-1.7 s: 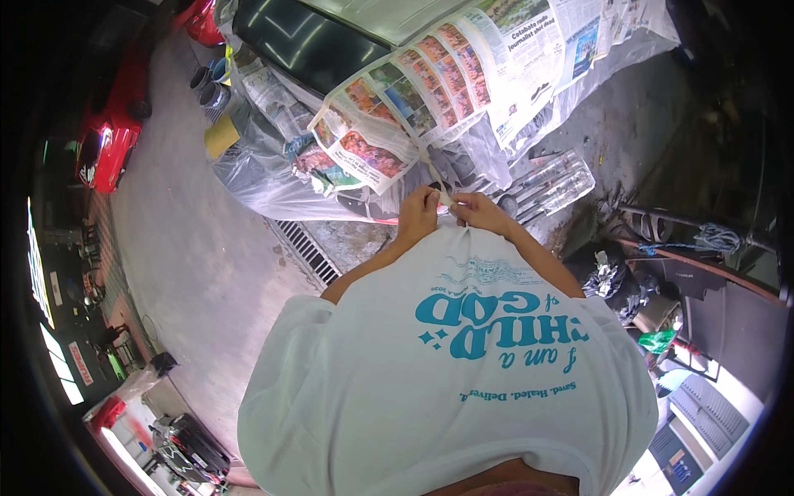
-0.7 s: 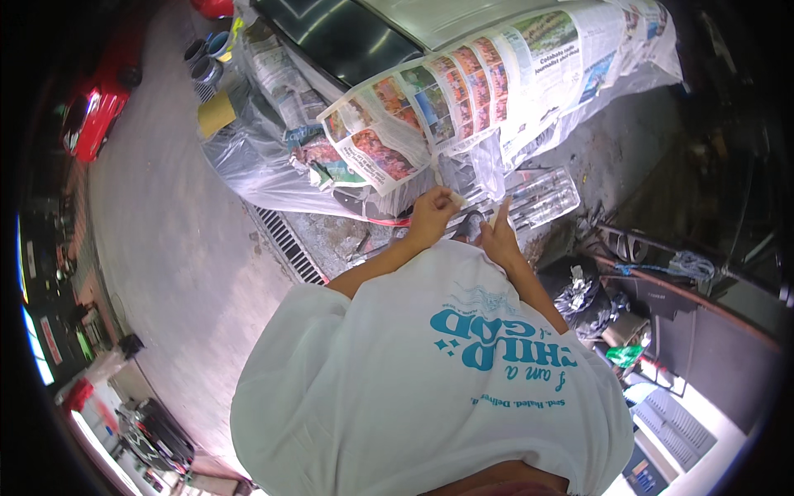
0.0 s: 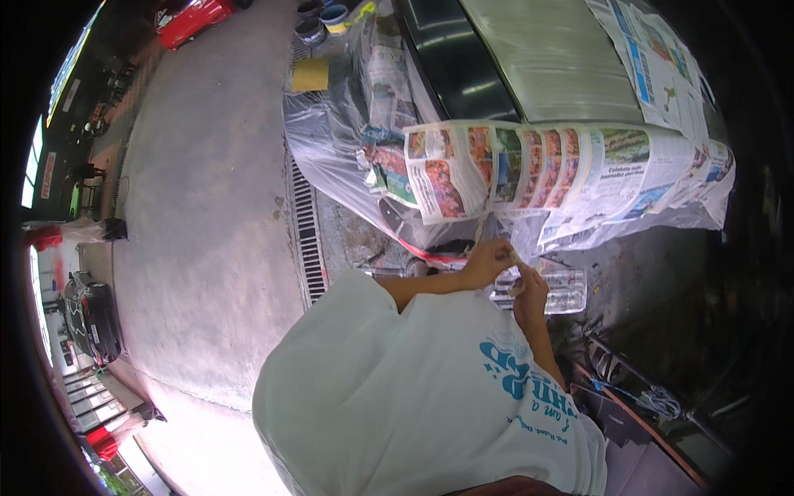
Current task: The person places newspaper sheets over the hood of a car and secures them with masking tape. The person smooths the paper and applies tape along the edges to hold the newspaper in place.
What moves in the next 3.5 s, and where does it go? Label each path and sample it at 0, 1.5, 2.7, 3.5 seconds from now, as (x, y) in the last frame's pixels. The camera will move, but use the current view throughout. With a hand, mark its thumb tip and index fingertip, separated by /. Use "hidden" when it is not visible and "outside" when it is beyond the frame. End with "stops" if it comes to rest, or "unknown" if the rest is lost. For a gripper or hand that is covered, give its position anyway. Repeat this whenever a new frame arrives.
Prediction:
roll of masking tape: (519, 288) (520, 237) (520, 230) (510, 261)
left hand: (514, 262)/(512, 257) (518, 195)/(544, 193) (512, 197)/(540, 197) (519, 264)/(524, 256)
right hand: (522, 267)/(517, 267) (536, 208)/(529, 208) (508, 209)/(527, 206) (505, 272)/(533, 264)

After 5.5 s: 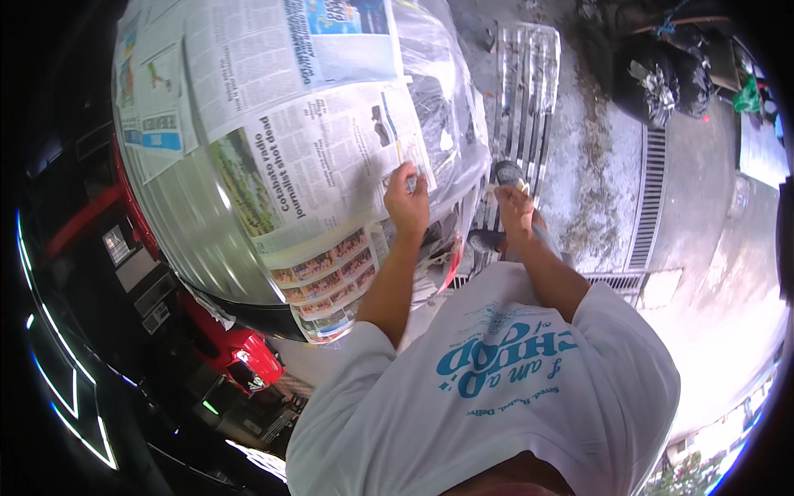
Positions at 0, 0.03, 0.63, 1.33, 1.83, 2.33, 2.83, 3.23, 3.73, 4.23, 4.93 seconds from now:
roll of masking tape: (519, 188) (517, 188) (461, 187) (448, 164) (476, 148) (486, 153) (526, 163) (483, 175) (463, 171) (449, 177) (484, 180)
left hand: (425, 183)/(420, 174) (426, 183)/(425, 172) (419, 185)/(420, 171) (415, 190)/(414, 184) (416, 191)/(419, 175) (421, 177)/(422, 151) (415, 163)/(415, 138) (413, 181)/(416, 160) (414, 191)/(417, 156) (418, 189)/(417, 157) (421, 179)/(416, 155)
right hand: (490, 191)/(488, 191) (491, 190)/(490, 190) (435, 189)/(441, 187) (432, 164)/(452, 162) (460, 151)/(481, 147) (478, 142)/(482, 149) (515, 152)/(515, 157) (464, 172)/(470, 174) (439, 179)/(444, 177) (421, 184)/(432, 184) (467, 192)/(459, 170)

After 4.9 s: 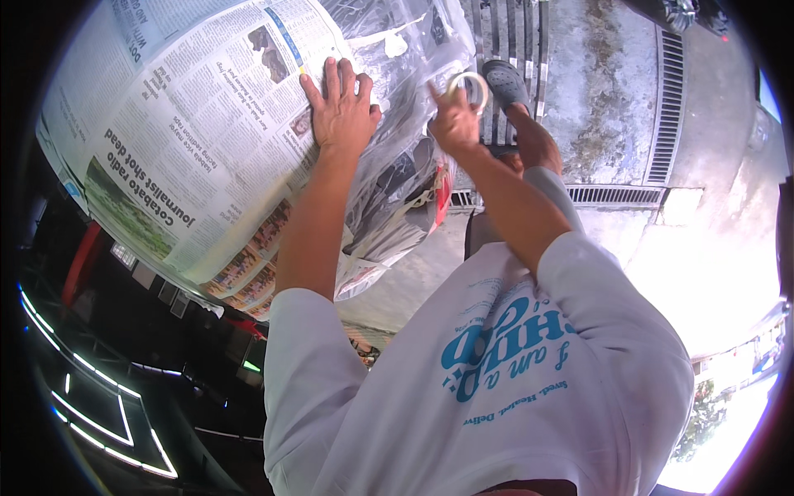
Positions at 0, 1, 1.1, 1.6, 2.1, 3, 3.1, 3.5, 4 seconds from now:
roll of masking tape: (468, 93) (533, 119) (527, 100) (542, 114) (561, 134) (53, 143) (61, 139) (63, 117) hidden
left hand: (373, 107)/(359, 78) (440, 269)/(428, 246) (413, 274)/(401, 248) (444, 255)/(436, 232) (437, 261)/(426, 237) (503, 268)/(507, 271) (524, 268)/(528, 271) (576, 286)/(578, 283) (569, 269)/(561, 269)
right hand: (445, 112)/(429, 84) (531, 130)/(523, 107) (522, 113)/(513, 88) (547, 135)/(529, 102) (541, 91)/(537, 106) (85, 171)/(73, 166) (91, 168)/(82, 158) (82, 150)/(84, 144) (41, 199)/(43, 196)

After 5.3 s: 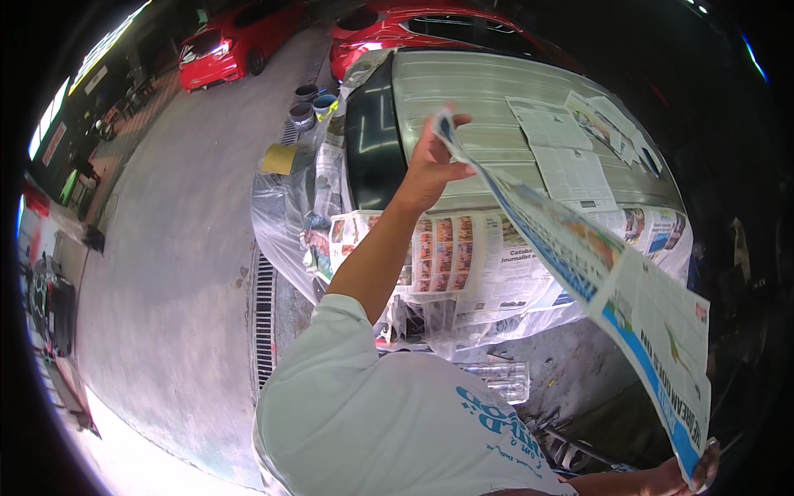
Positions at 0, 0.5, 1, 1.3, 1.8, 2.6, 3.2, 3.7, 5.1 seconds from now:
roll of masking tape: (707, 461) (711, 441) (715, 336) (666, 319) (620, 311) (540, 368) (536, 395) (545, 398) (547, 388)
newspaper sheet with blue banner: (602, 283) (484, 331) (413, 374) (404, 383) (402, 319) (398, 367) (407, 387) (428, 388) (429, 388)
left hand: (475, 173)/(460, 117) (346, 273)/(338, 253) (240, 308)/(238, 296) (240, 309)/(236, 293) (252, 268)/(257, 268) (282, 340)/(286, 344) (291, 387)/(296, 390) (304, 411)/(307, 412) (312, 416)/(314, 413)
right hand: (691, 488)/(708, 462) (699, 472)/(722, 444) (724, 391)/(724, 353) (671, 360)/(676, 339) (599, 310)/(600, 298) (535, 368)/(531, 371) (528, 387)/(529, 390) (537, 395)/(537, 398) (533, 390)/(534, 394)

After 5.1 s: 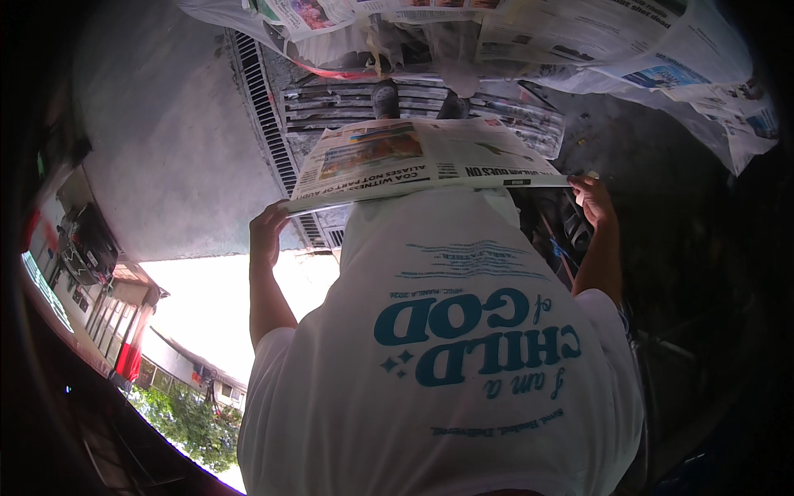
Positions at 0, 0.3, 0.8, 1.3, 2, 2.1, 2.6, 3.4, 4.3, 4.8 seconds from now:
roll of masking tape: (587, 184) (582, 196) (578, 203) (580, 198) (580, 205) (576, 208) (563, 224) (559, 231) (538, 221) (482, 162)
newspaper sheet with blue banner: (428, 159) (425, 156) (425, 156) (419, 160) (414, 163) (420, 161) (435, 159) (441, 154) (422, 140) (421, 144)
left hand: (285, 211)/(289, 202) (283, 214)/(287, 201) (286, 213)/(288, 219) (279, 211)/(282, 214) (297, 225)/(290, 225) (309, 236)/(303, 231) (297, 226)/(297, 224) (332, 184)/(344, 171) (380, 183)/(413, 155) (386, 184)/(407, 156)
right hand: (570, 179)/(569, 182) (566, 186)/(566, 187) (562, 188)/(561, 187) (562, 188)/(562, 188) (564, 189)/(565, 191) (561, 193)/(562, 194) (553, 200)/(558, 200) (549, 212)/(558, 211) (530, 207)/(535, 202) (445, 196)/(435, 179)

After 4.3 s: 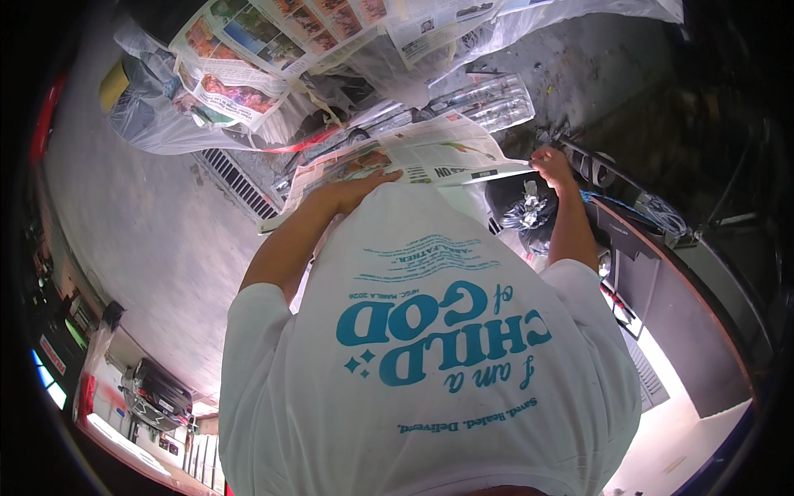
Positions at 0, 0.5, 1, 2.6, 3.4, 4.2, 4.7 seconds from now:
roll of masking tape: (543, 171) (459, 144) (472, 147) (495, 80) (662, 4) (632, 21) (605, 20)
newspaper sheet with blue banner: (403, 159) (401, 159) (406, 156) (414, 175) (330, 201) (319, 179) (344, 165)
left hand: (385, 211)/(401, 174) (390, 208)/(397, 178) (384, 207)/(389, 174) (392, 185)/(373, 182) (181, 227)/(160, 258) (190, 230)/(170, 258) (163, 231)/(151, 262)
right hand: (529, 163)/(531, 156) (446, 191)/(428, 182) (467, 185)/(462, 179) (469, 190)/(487, 173) (587, 108)/(621, 97) (551, 102)/(593, 96) (527, 113)/(573, 110)

